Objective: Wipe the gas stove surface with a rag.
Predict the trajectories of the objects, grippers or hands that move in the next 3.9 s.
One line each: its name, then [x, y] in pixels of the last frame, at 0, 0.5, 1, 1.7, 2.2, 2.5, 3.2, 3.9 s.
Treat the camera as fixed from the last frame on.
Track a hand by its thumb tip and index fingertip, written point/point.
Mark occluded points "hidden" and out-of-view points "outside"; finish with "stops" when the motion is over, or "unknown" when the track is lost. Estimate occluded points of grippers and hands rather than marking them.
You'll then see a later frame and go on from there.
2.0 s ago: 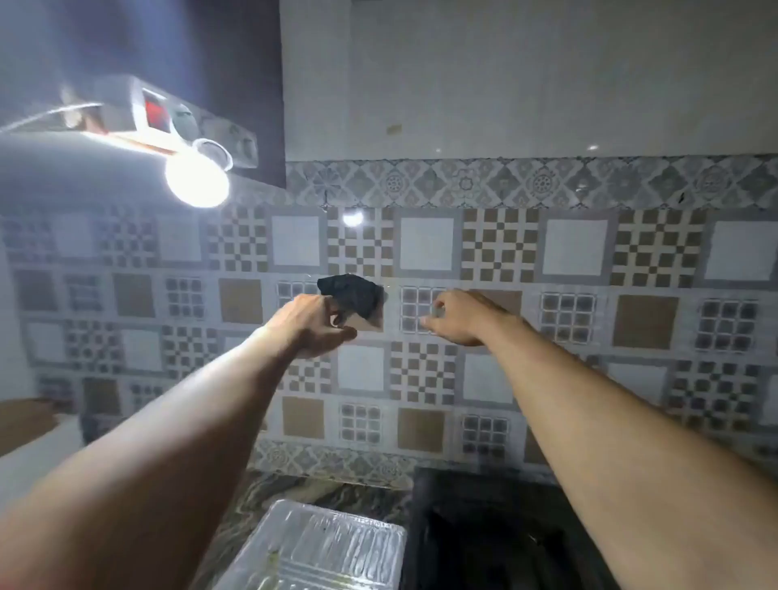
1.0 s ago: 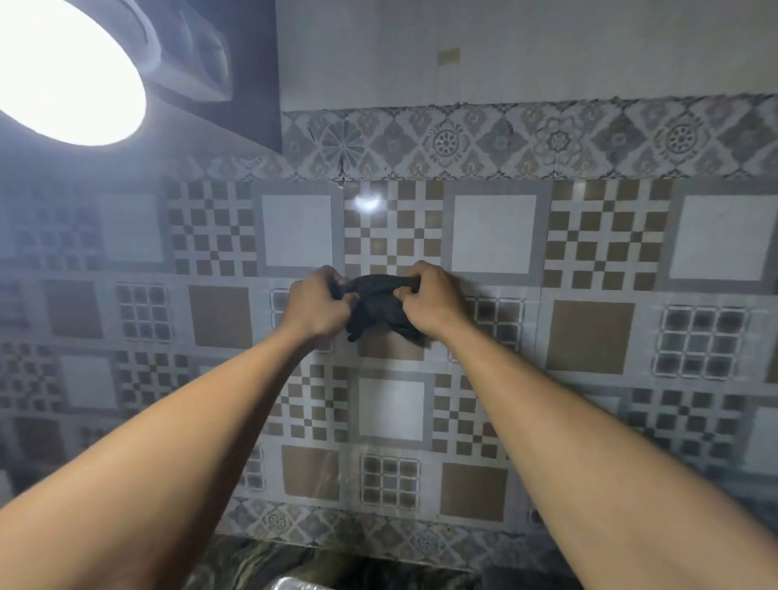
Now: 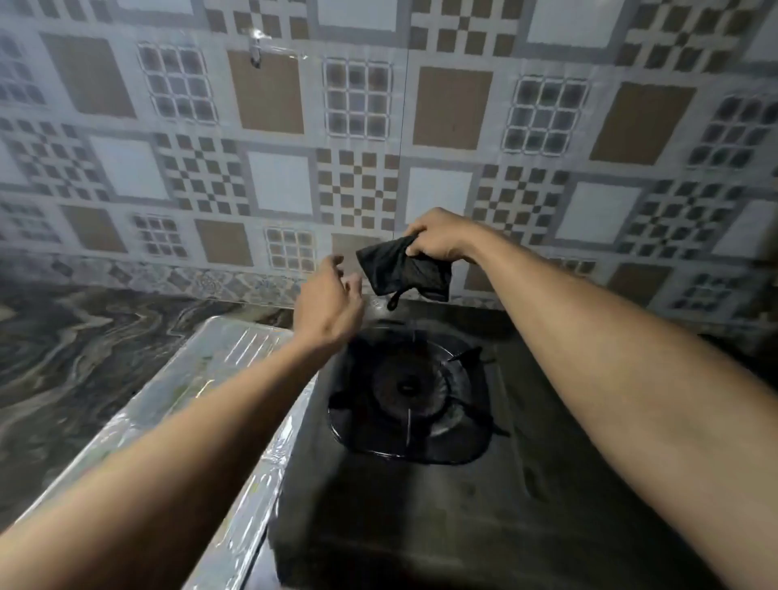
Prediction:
dark cloth rag: [405, 269] [380, 308] [374, 311] [454, 320] [474, 325] [479, 324] [582, 324] [583, 356]
left hand: [359, 274]/[341, 261] [432, 383]/[412, 341] [432, 382]/[409, 339] [463, 355]/[428, 318] [468, 345]/[418, 310] [473, 345]/[418, 310] [469, 345]/[474, 317] [471, 356]/[469, 318]
right hand: [411, 251]/[406, 249] [393, 314]/[376, 305] [374, 312]/[354, 298] [455, 318]/[436, 306] [474, 328]/[451, 312] [479, 328]/[459, 309] [566, 325]/[573, 313] [567, 359]/[568, 342]

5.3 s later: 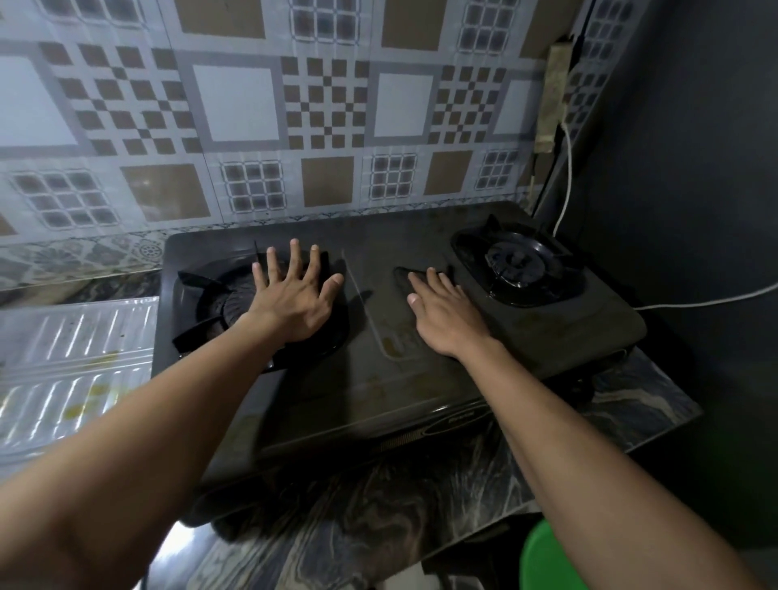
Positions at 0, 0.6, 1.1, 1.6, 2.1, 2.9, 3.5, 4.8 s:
dark cloth rag: [419, 283] [403, 319] [411, 333] [440, 337] [493, 324] [578, 311] [598, 282] [487, 201]
left hand: [338, 277]/[314, 245] [349, 286]/[325, 252] [347, 287]/[329, 259] [345, 288]/[330, 256] [451, 298]/[434, 259] [475, 306]/[453, 274] [472, 304]/[450, 270] [466, 283]/[415, 253]
right hand: [414, 293]/[414, 272] [402, 333]/[400, 304] [407, 353]/[406, 322] [445, 356]/[438, 327] [493, 335]/[491, 309] [572, 316]/[578, 302] [601, 276]/[594, 265] [494, 203]/[486, 193]

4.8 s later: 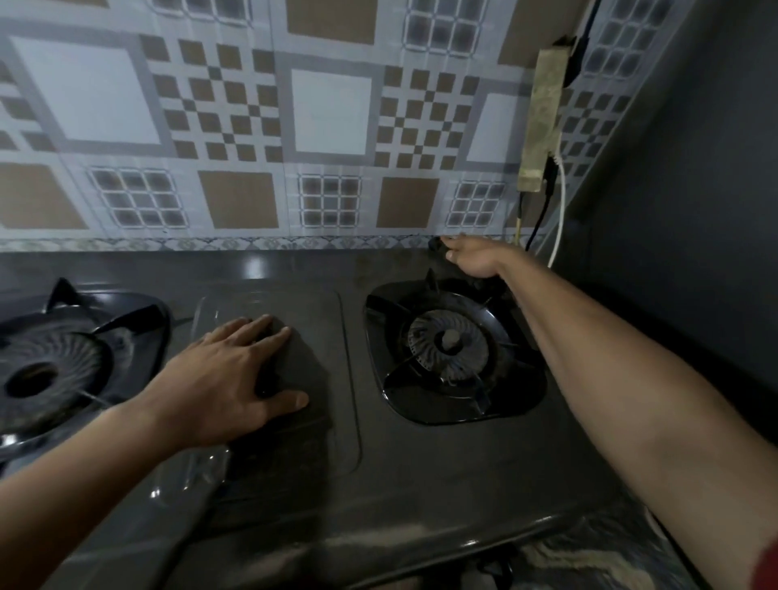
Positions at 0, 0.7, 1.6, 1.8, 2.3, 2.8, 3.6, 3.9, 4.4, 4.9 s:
dark cloth rag: [442, 247] [360, 249] [316, 293] [311, 312] [254, 369] [42, 524] outside outside outside hidden
left hand: [308, 396]/[291, 319] [275, 383]/[278, 319] [258, 374]/[254, 307] [245, 347]/[250, 317] [87, 371]/[102, 306] [15, 417]/[76, 327] [1, 410]/[77, 334] outside/[49, 332] outside unknown
right hand: [447, 252]/[445, 237] [372, 250]/[370, 254] [313, 329]/[314, 284] [300, 342]/[311, 302] [258, 383]/[260, 346] [6, 561]/[66, 492] outside outside outside unknown

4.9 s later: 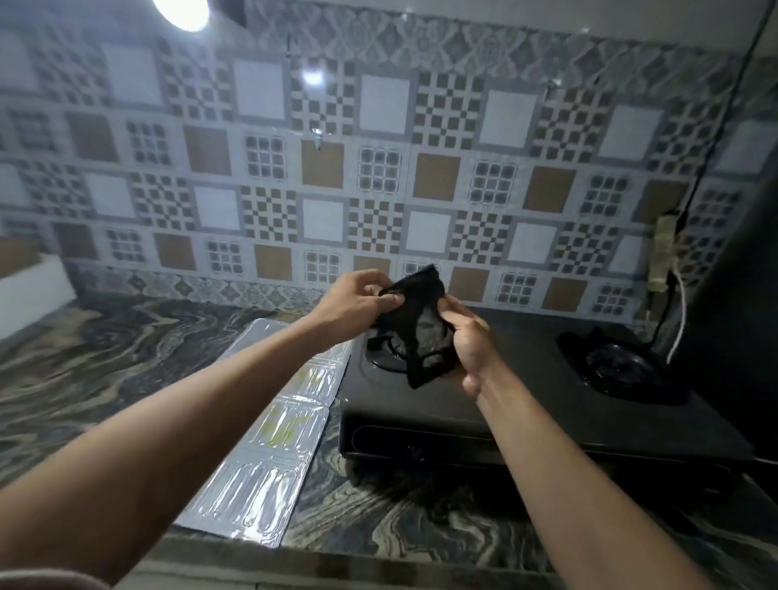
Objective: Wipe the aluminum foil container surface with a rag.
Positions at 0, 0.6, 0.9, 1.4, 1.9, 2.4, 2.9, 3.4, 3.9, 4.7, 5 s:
dark cloth rag: [417, 324] [380, 323] [353, 320] [294, 318] [264, 324] [275, 313] [282, 344] [269, 343] [286, 336] [314, 341] [323, 351]
left hand: [400, 301]/[397, 301] [356, 264]/[364, 260] [318, 264]/[325, 256] [246, 274]/[261, 269] [236, 302]/[235, 306] [259, 311]/[266, 308] [243, 345]/[254, 321] stops
right hand: [435, 306]/[421, 294] [383, 314]/[374, 296] [372, 310]/[363, 302] [315, 310]/[313, 304] [281, 317]/[279, 313] [300, 317]/[285, 312] [256, 334]/[282, 329] [250, 341]/[256, 332] [270, 331]/[279, 322] [304, 334]/[320, 328] [313, 345]/[330, 339]

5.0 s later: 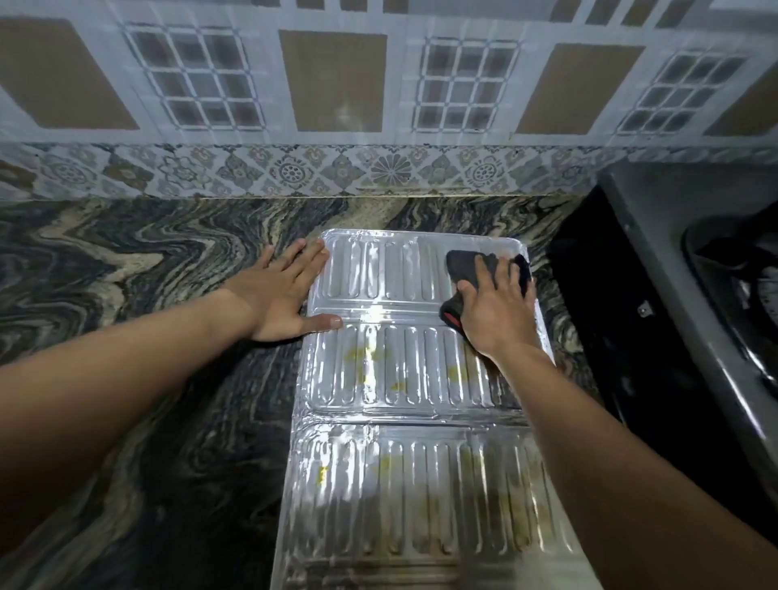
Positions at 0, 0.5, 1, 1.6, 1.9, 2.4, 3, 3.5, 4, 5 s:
dark cloth rag: [484, 287] [483, 290] [367, 281] [365, 354] [406, 343] [512, 345] [496, 412] [388, 403] [462, 448] [485, 479]
left hand: [341, 319]/[326, 248] [319, 362]/[326, 249] [316, 362]/[320, 244] [317, 394]/[322, 263] [327, 430]/[329, 286] [331, 433]/[330, 289] [333, 435]/[329, 296] [311, 466]/[320, 317] [311, 466]/[322, 317] [301, 571]/[314, 383]
right hand: [468, 282]/[485, 257] [468, 287]/[484, 263] [346, 282]/[344, 256] [353, 360]/[341, 325] [397, 346]/[394, 309] [506, 366]/[509, 313] [478, 414]/[491, 372] [364, 405]/[369, 370] [452, 456]/[448, 405] [460, 479]/[469, 428]

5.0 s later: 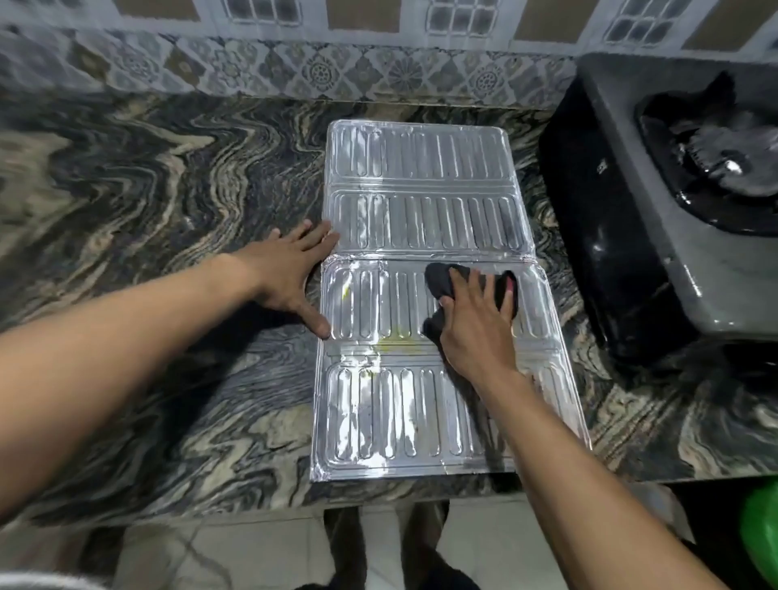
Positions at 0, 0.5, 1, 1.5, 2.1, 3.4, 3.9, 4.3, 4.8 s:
dark cloth rag: [468, 299] [369, 316] [464, 325] [505, 322] [470, 346] [348, 431] [536, 410] [544, 434] [568, 431]
left hand: [329, 337]/[338, 228] [325, 337]/[337, 226] [333, 338]/[345, 233] [329, 386]/[359, 273] [323, 380]/[350, 265] [328, 382]/[349, 264] [335, 386]/[349, 260] [483, 407]/[458, 359] [533, 435]/[526, 434]
right hand: [449, 295]/[459, 265] [361, 351]/[337, 301] [459, 336]/[449, 293] [504, 324]/[502, 290] [457, 355]/[460, 315] [335, 457]/[333, 397] [530, 409]/[522, 370] [547, 403]/[516, 351] [569, 393]/[570, 392]

